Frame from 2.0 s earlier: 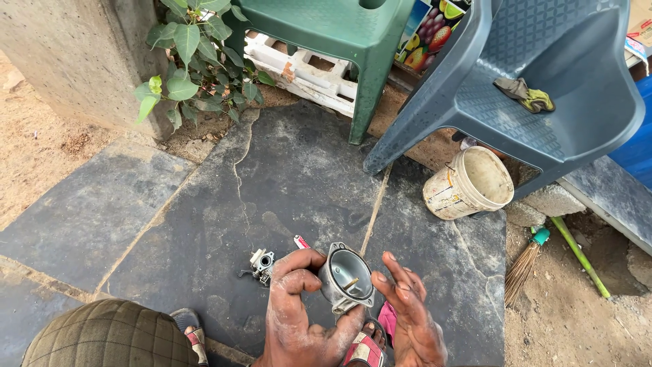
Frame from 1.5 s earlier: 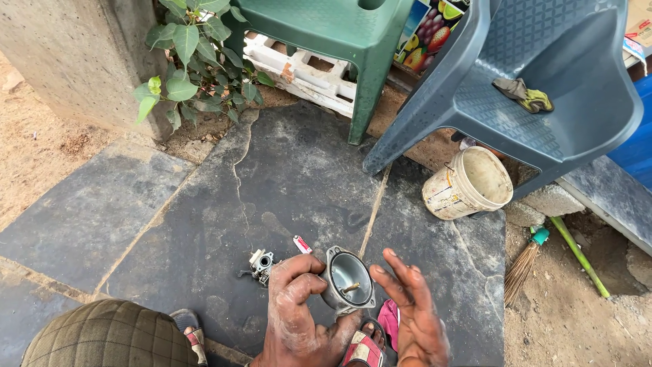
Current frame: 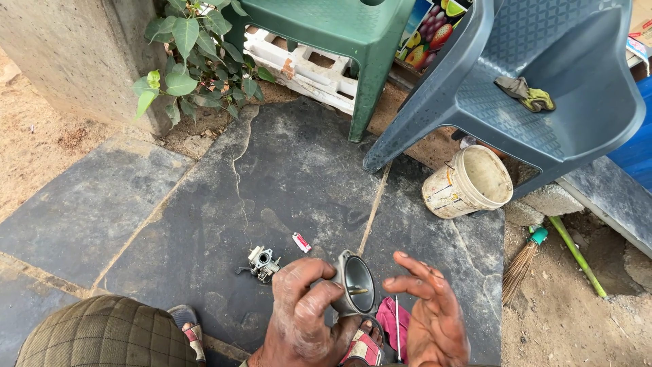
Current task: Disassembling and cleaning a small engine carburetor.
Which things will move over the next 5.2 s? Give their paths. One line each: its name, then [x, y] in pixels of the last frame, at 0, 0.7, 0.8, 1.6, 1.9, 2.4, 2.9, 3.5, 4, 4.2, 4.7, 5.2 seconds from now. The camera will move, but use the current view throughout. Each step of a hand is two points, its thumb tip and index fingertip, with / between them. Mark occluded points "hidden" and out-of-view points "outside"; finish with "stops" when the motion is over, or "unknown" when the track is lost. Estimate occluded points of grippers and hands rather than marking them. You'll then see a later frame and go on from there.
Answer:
metal carburetor float bowl: [354, 283] [373, 294] [372, 294] [348, 277] [347, 277] [362, 288] [358, 288] [379, 308] [385, 327] [389, 328] [386, 332] [382, 329]
left hand: [360, 314]/[336, 287] [366, 312]/[360, 300] [364, 313]/[360, 301] [356, 305]/[328, 277] [355, 304]/[327, 278] [365, 322]/[343, 280] [362, 321]/[332, 277] [376, 342]/[357, 297] [373, 357]/[365, 299] [378, 359]/[379, 293] [373, 356]/[380, 296] [350, 326]/[383, 300]
right hand: [437, 366]/[438, 276] outside/[444, 311] outside/[457, 294] [389, 338]/[385, 301] [362, 348]/[375, 312] outside/[369, 301] [401, 365]/[381, 304] [368, 366]/[363, 316] [443, 338]/[422, 246] [413, 318]/[441, 232] [428, 281]/[468, 222] [399, 304]/[398, 231]

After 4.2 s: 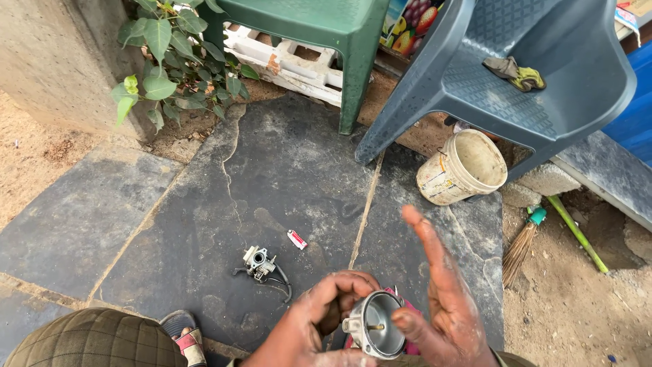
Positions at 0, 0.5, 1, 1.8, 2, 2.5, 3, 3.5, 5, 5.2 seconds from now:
metal carburetor float bowl: [377, 324] [375, 328] [371, 326] [335, 278] [336, 272] [353, 287] [358, 292] [342, 276] [339, 274] [332, 263]
left hand: [366, 357]/[367, 289] [360, 354]/[368, 293] [336, 326]/[372, 296] [303, 288]/[338, 253] [312, 288]/[328, 245] [346, 319]/[347, 259] [351, 322]/[352, 265] [325, 299]/[329, 246] [321, 301]/[328, 244] [305, 283]/[326, 234]
right hand: [398, 314]/[423, 224] [414, 274]/[451, 211] [386, 299]/[384, 225] [366, 329]/[397, 261] [386, 298]/[384, 270] [402, 301]/[384, 271] [387, 290]/[378, 257] [392, 303]/[369, 270] [396, 320]/[415, 306] [307, 342]/[307, 323]

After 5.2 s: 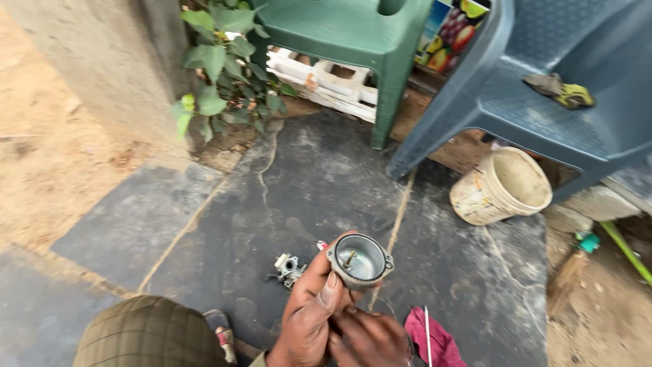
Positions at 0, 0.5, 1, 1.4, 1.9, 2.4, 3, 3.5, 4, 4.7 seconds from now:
metal carburetor float bowl: [360, 261] [330, 246] [377, 312] [348, 260] [421, 284] [555, 308] [528, 296] [521, 285] [486, 326] [441, 317]
carburetor body with hoses: [288, 270] [288, 270] [288, 270] [288, 270] [288, 270] [293, 268] [295, 263] [385, 218] [388, 346] [355, 285]
left hand: [334, 276]/[354, 235] [303, 255]/[329, 228] [339, 296]/[372, 265] [304, 253]/[342, 233] [382, 278]/[392, 256] [302, 261]/[268, 279] [302, 262]/[286, 262] [389, 257]/[375, 192] outside/[379, 310] [354, 322]/[345, 268]
right hand: [332, 343]/[333, 324] [337, 352]/[337, 346] [342, 354]/[344, 310] [378, 316]/[389, 262] [399, 311]/[406, 258] [559, 308]/[547, 283] [506, 311]/[504, 259] [504, 320]/[512, 248] [471, 366]/[483, 285] [471, 335]/[442, 285]

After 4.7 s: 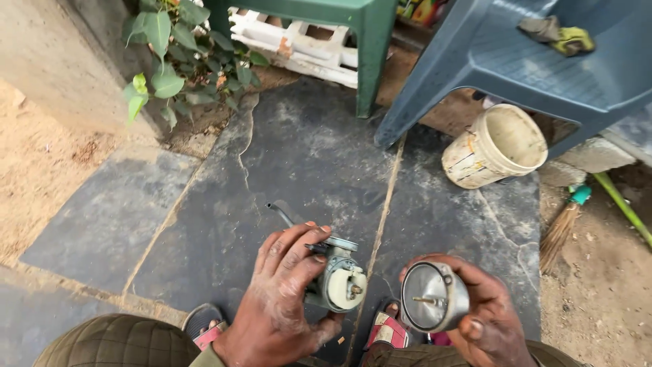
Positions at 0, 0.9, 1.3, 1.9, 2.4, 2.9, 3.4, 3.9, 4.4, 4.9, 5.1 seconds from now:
metal carburetor float bowl: [433, 297] [403, 284] [387, 296] [369, 296] [363, 291] [339, 220] [338, 192] [335, 182] [351, 191] [348, 209] [343, 212]
carburetor body with hoses: [337, 277] [330, 259] [324, 269] [320, 269] [318, 263] [284, 203] [291, 166] [299, 152] [327, 156] [327, 180] [323, 213]
left hand: [339, 312]/[323, 262] [344, 303]/[333, 251] [347, 316]/[343, 264] [349, 319]/[345, 271] [347, 322]/[342, 261] [344, 253]/[289, 194] [340, 234]/[279, 165] [345, 218]/[289, 154] [361, 227]/[312, 155] [361, 246]/[311, 170] [366, 262]/[305, 171]
right hand: [466, 317]/[433, 260] [417, 298]/[412, 251] [387, 322]/[400, 264] [368, 331]/[385, 269] [374, 328]/[393, 252] [391, 248]/[388, 238] [368, 266]/[364, 258] [356, 302]/[352, 294] [353, 303]/[347, 294] [339, 260]/[332, 253] [344, 261]/[337, 254]

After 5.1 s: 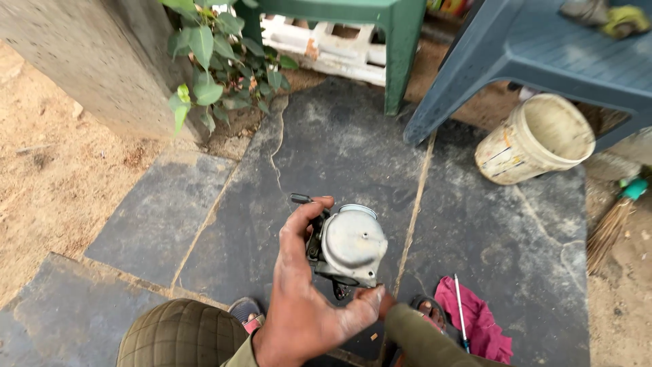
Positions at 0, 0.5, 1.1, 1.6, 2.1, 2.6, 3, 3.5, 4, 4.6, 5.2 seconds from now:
metal carburetor float bowl: [354, 242] [373, 336] outside outside outside outside outside outside outside outside outside
carburetor body with hoses: [331, 250] [347, 350] outside outside [346, 364] [347, 363] [348, 361] [348, 361] [349, 363] [355, 366] outside
small silver screw: hidden hidden [450, 366] outside outside outside outside outside outside hidden hidden
small silver screw: hidden hidden [464, 358] outside outside outside outside outside [433, 366] [400, 340] [370, 356]
left hand: [379, 292]/[316, 202] outside/[347, 317] outside/[341, 350] outside/[341, 350] outside/[349, 354] outside/[350, 350] outside/[347, 349] outside/[348, 352] outside/[351, 357] outside/[327, 351] outside/[329, 353]
right hand: [366, 274]/[359, 266] [528, 331]/[541, 334] [461, 362]/[463, 356] outside outside outside outside outside outside/[423, 355] [410, 351]/[393, 325] [387, 357]/[373, 355]

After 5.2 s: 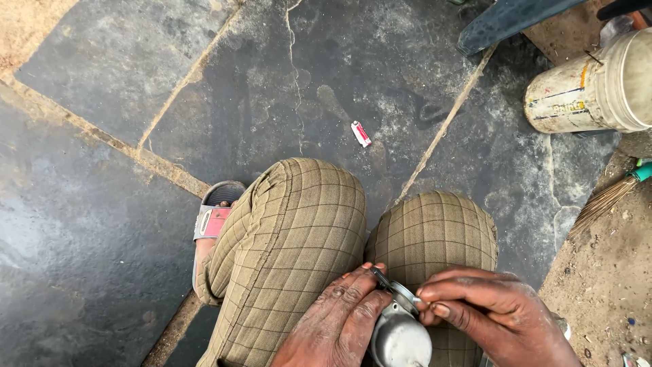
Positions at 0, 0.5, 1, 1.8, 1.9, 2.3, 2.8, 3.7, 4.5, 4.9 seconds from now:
metal carburetor float bowl: [402, 343] [405, 340] [401, 335] [318, 311] [311, 305] [387, 319] stops
carburetor body with hoses: [392, 305] [387, 298] [385, 295] [320, 280] [309, 275] [363, 289] stops
small silver screw: [419, 301] [400, 302] [395, 295] hidden hidden hidden hidden hidden hidden hidden
dark blue screwdriver handle: [448, 285] [448, 285] [448, 285] [448, 285] [449, 274] [432, 278] [468, 280] outside outside outside
long steel screwdriver shaft: [460, 243] [460, 243] [460, 243] [460, 243] [459, 238] [448, 238] [507, 243] outside outside outside
left hand: [374, 323]/[381, 292] [373, 322]/[380, 291] [393, 360]/[380, 285] [300, 286]/[307, 268] [278, 259]/[283, 242] [339, 357]/[291, 272] [298, 353]/[270, 306] outside/[363, 350] outside/[388, 365] outside
right hand: [441, 307]/[423, 300] [418, 308]/[403, 303] [403, 302]/[399, 294] [451, 259]/[450, 264] [425, 268]/[440, 268] [422, 254]/[427, 255] [457, 247]/[455, 252] outside outside outside

